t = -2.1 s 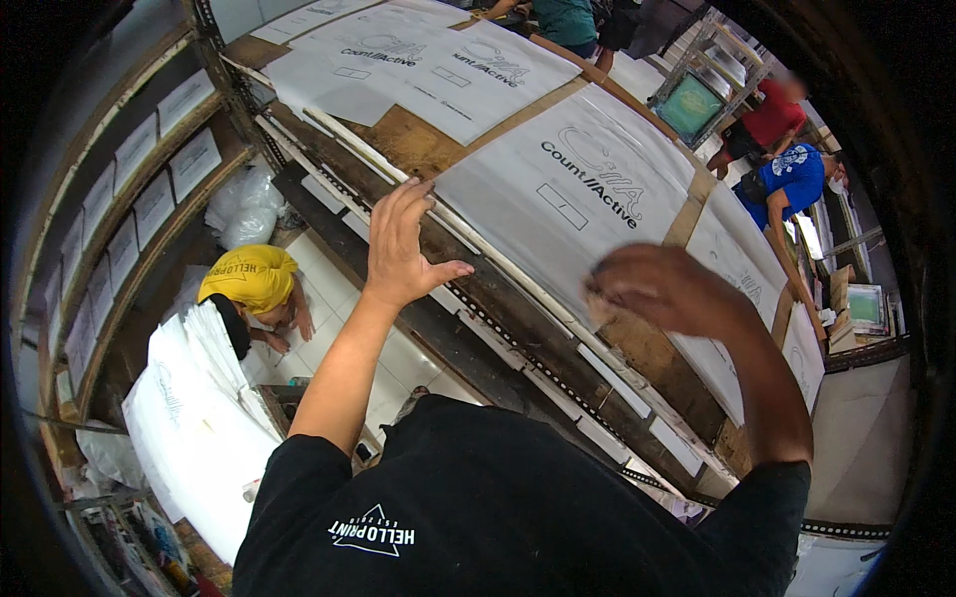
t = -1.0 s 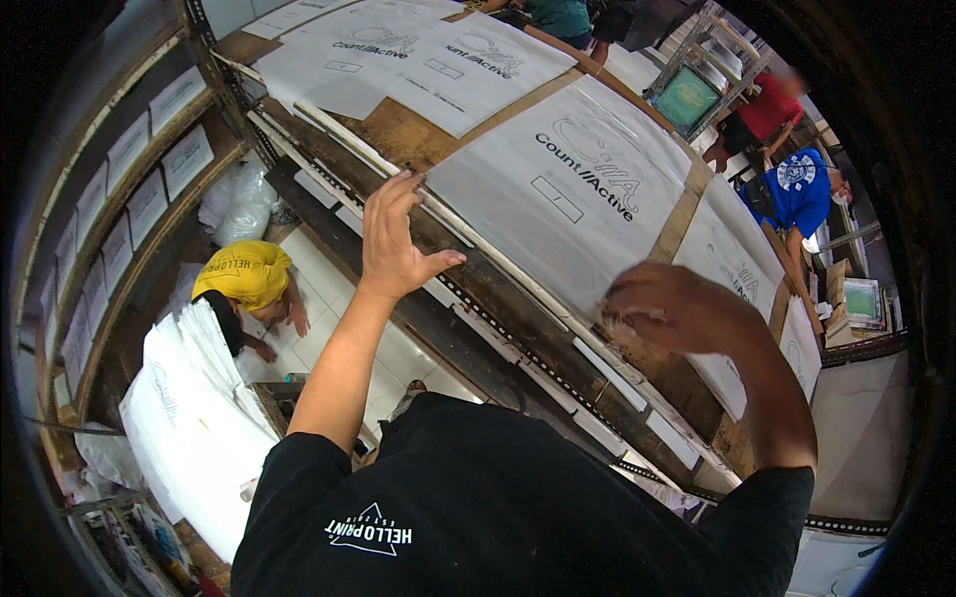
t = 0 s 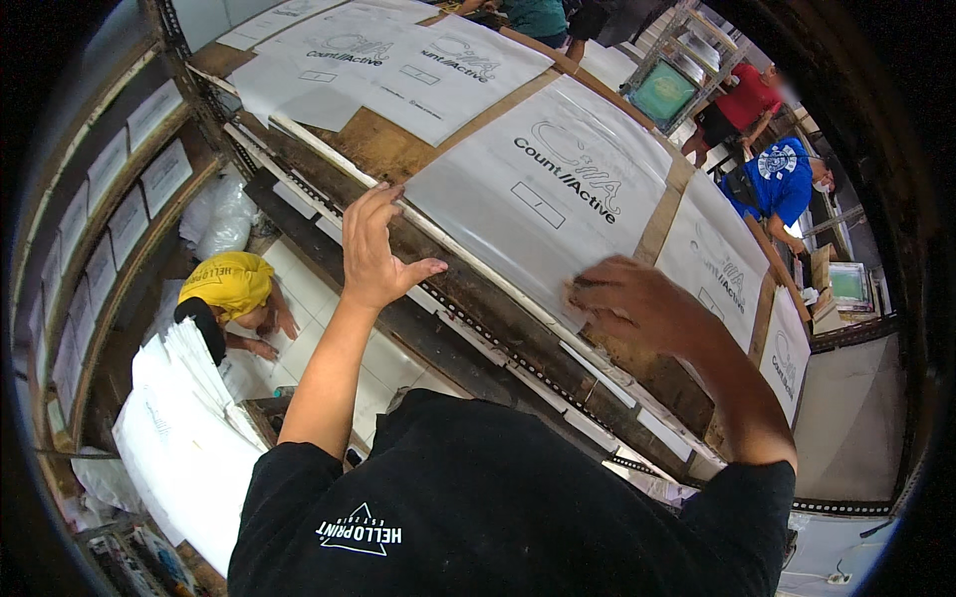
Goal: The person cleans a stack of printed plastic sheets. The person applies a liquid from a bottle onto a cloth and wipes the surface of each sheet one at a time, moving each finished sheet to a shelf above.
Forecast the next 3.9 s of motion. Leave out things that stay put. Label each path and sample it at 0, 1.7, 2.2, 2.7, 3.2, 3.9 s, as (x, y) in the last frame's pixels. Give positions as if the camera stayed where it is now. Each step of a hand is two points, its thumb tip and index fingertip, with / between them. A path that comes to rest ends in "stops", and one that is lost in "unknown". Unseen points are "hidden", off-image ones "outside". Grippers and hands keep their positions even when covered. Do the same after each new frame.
beige wiping cloth: (575, 298) (648, 374) (631, 441) (653, 455) (617, 410) (574, 405)
printed translucent plastic sheet: (557, 185) (557, 185) (531, 188) (521, 179) (416, 62) (328, 54)
left hand: (450, 266)/(400, 205) (400, 197)/(379, 181) (545, 105)/(550, 91) (549, 81)/(552, 73) outside/(336, 2) (272, 6)/(270, 3)
right hand: (599, 314)/(573, 296) (673, 386)/(649, 358) (649, 460)/(645, 435) (663, 472)/(668, 451) (635, 432)/(637, 405) (587, 421)/(586, 400)

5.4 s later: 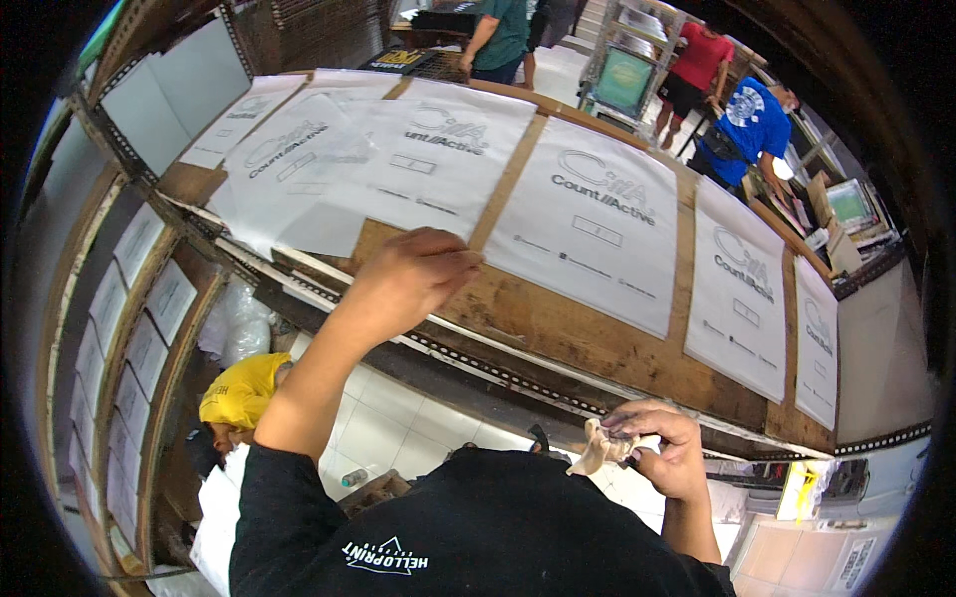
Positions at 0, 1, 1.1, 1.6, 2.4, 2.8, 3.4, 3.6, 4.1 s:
beige wiping cloth: (605, 446) (722, 439) (722, 438) (727, 435) (717, 437) (701, 435) (699, 434) (700, 434) (705, 426)
printed translucent plastic sheet: (600, 207) (600, 207) (601, 208) (569, 238) stops
left hand: (463, 277)/(469, 258) (504, 269)/(524, 258) (504, 258)/(525, 246) (453, 310)/(457, 291) (499, 360)/(469, 301) (502, 367)/(469, 305) stops
right hand: (631, 455)/(619, 432) (735, 447)/(736, 426) (738, 446)/(737, 425) (741, 443)/(740, 422) (736, 442)/(730, 421) (723, 441)/(715, 420) (717, 439)/(716, 418) (719, 439)/(719, 417) (727, 431)/(724, 406)

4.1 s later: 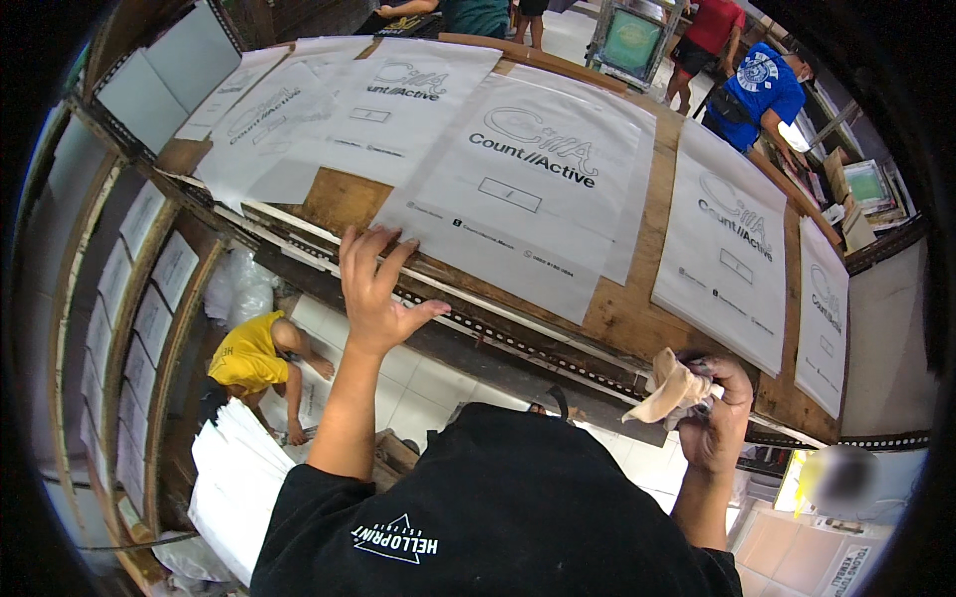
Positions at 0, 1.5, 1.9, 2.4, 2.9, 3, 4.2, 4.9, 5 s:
beige wiping cloth: (674, 390) (627, 390) (582, 410) (506, 439) (497, 443) (514, 441) (618, 259) (484, 237) (434, 217)
left hand: (454, 310)/(412, 243) (584, 412)/(578, 401) (523, 420)/(526, 409) (459, 452)/(460, 437) (482, 473)/(478, 444) (494, 467)/(489, 441) (607, 394)/(585, 325) (586, 357)/(583, 328) (587, 357)/(586, 328)
right hand: (700, 398)/(698, 368) (663, 391)/(645, 357) (630, 393)/(601, 370) (549, 435)/(511, 410) (527, 441)/(507, 423) (540, 439)/(522, 420) (656, 274)/(631, 238) (494, 237)/(479, 221) (441, 215)/(430, 200)

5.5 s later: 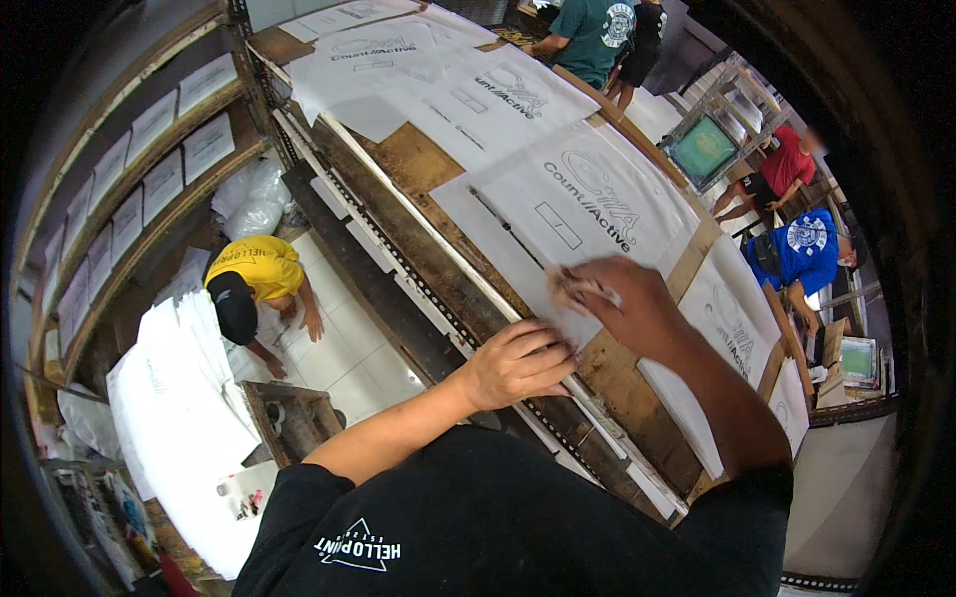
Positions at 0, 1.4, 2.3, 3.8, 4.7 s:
beige wiping cloth: (565, 288) (574, 314) (460, 173) (423, 135) (531, 263)
right hand: (580, 292)/(572, 268) (592, 329)/(583, 306) (490, 188)/(481, 164) (450, 146)/(441, 126) (551, 274)/(547, 259)

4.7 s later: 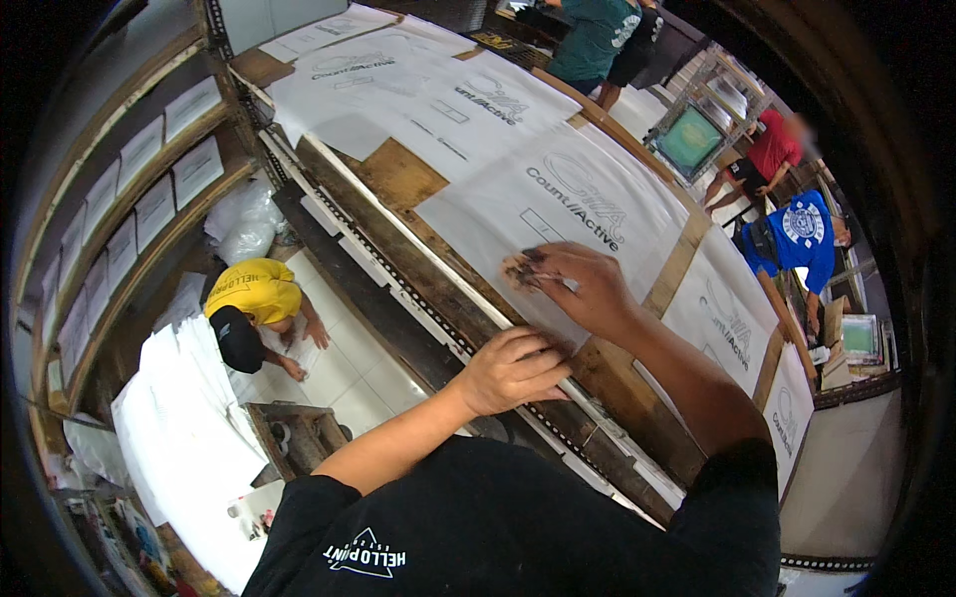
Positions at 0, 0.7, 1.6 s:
beige wiping cloth: (521, 270) (452, 158) (592, 314)
right hand: (541, 280)/(536, 265) (475, 166)/(465, 146) (597, 304)/(600, 292)

